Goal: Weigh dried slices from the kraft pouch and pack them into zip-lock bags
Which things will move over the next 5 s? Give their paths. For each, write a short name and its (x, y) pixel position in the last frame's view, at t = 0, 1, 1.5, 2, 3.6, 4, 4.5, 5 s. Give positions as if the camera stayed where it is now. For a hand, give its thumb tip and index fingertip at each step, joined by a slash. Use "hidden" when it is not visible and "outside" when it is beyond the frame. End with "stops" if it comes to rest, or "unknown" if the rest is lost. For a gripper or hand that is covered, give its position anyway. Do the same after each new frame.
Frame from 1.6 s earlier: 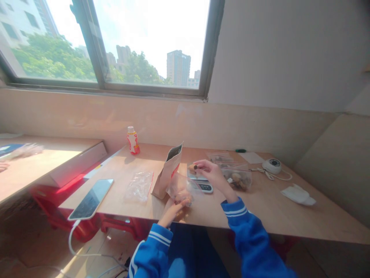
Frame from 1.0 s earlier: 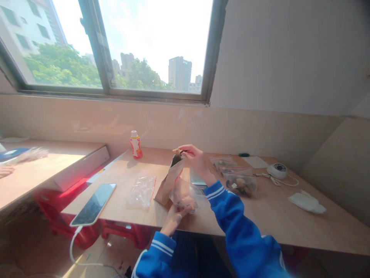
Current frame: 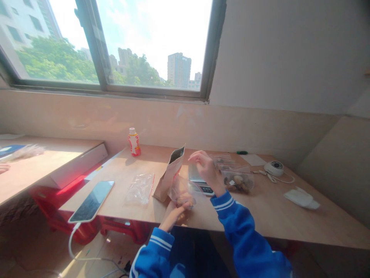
clear zip-lock bag: (183, 194) (187, 196) (190, 195) (190, 195) hidden (198, 195) (191, 205) (139, 207)
left hand: (191, 202)/(189, 192) (186, 197)/(186, 190) (190, 204)/(186, 188) (189, 201)/(185, 190) unknown
right hand: (198, 162)/(190, 163) (192, 213)/(184, 203) (190, 203)/(187, 197) (189, 202)/(188, 197) (186, 162)/(183, 157) (201, 175)/(199, 179) (199, 180)/(197, 186) unknown

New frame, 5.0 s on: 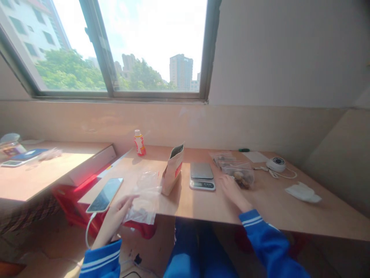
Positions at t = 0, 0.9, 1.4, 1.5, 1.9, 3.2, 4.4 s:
clear zip-lock bag: (145, 198) (144, 182) stops
clear zip-lock bag: (240, 177) (235, 175) (195, 204) (189, 201) (190, 208) (215, 207) (186, 189)
left hand: (136, 197)/(139, 196) (161, 198)/(164, 196) (205, 214)/(207, 210) (202, 213)/(203, 206) (197, 208)/(202, 214) (199, 214)/(200, 208) (194, 195)/(189, 184)

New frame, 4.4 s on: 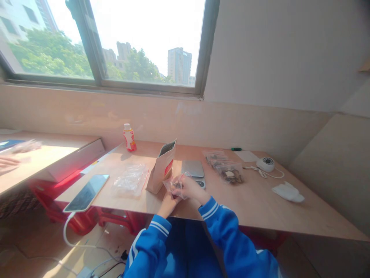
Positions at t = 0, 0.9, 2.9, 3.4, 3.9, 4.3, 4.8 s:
left hand: (183, 194)/(179, 183) (184, 191)/(181, 181) (183, 190)/(178, 181) (184, 195)/(181, 185) (181, 190)/(179, 183) stops
right hand: (174, 194)/(175, 190) (188, 169)/(187, 163) (174, 148)/(167, 144) (186, 178)/(181, 182) (177, 193)/(176, 183) (177, 187)/(177, 183) (181, 185)/(181, 182)

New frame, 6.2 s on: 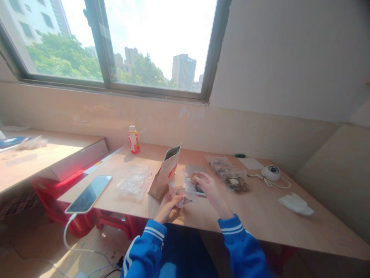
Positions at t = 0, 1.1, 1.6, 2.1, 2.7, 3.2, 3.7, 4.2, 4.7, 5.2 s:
pinch of dried slices: hidden hidden hidden hidden hidden (192, 192) (194, 191) (189, 185) (193, 170) hidden
right hand: (195, 177)/(196, 174) (189, 160)/(182, 156) (186, 200)/(180, 186) unknown

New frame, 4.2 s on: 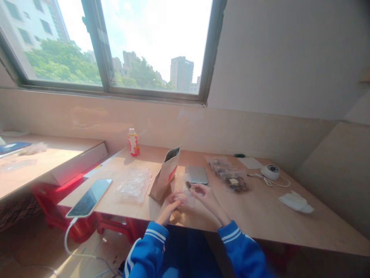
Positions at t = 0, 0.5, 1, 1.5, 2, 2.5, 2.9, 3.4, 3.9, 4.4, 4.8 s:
clear zip-lock bag: (183, 197) (182, 196) (182, 196) (179, 190) (180, 195) (179, 195) (181, 192) (197, 194) (187, 204) (193, 209) (156, 227)
pinch of dried slices: (190, 186) (192, 170) hidden hidden hidden hidden hidden hidden hidden hidden hidden
left hand: (183, 199)/(183, 193) (182, 198)/(183, 191) (181, 199)/(182, 192) (181, 198)/(181, 190) (180, 199)/(181, 191) (180, 198)/(181, 193) (182, 200)/(183, 194) (187, 211)/(189, 196) (173, 190)/(172, 189) (183, 208)/(180, 206) (148, 226)/(146, 226)
right hand: (191, 191)/(190, 187) (194, 174)/(193, 170) (172, 157)/(170, 156) (191, 179)/(186, 181) (194, 186)/(190, 183) (175, 152)/(169, 149) (187, 183)/(188, 179) (205, 182)/(206, 181) (186, 201)/(186, 198) (193, 204)/(192, 206) (215, 194)/(215, 189)

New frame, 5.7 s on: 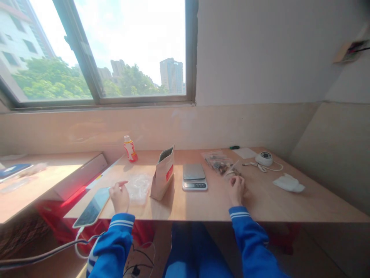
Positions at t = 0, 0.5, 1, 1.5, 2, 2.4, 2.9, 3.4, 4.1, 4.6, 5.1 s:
zip-lock bag of dried slices: (235, 175) (236, 192) (181, 205) (183, 211) (181, 198) (178, 202) (181, 205) (204, 207) (182, 190) (177, 194) (176, 195)
left hand: (122, 187)/(127, 183) (154, 192)/(156, 189) (169, 199)/(178, 206) (186, 201)/(183, 207) (198, 213)/(196, 202) (190, 207)/(192, 211) (192, 210)/(195, 219) (198, 220)/(201, 231) (184, 195)/(182, 186) stops
right hand: (232, 180)/(231, 180) (239, 199)/(243, 200) (191, 201)/(184, 198) (196, 207)/(190, 213) (192, 200)/(187, 202) (188, 206)/(185, 208) (193, 205)/(191, 207) (215, 192)/(213, 193) (196, 181)/(195, 179) (178, 194)/(176, 188) (184, 188)/(178, 185)

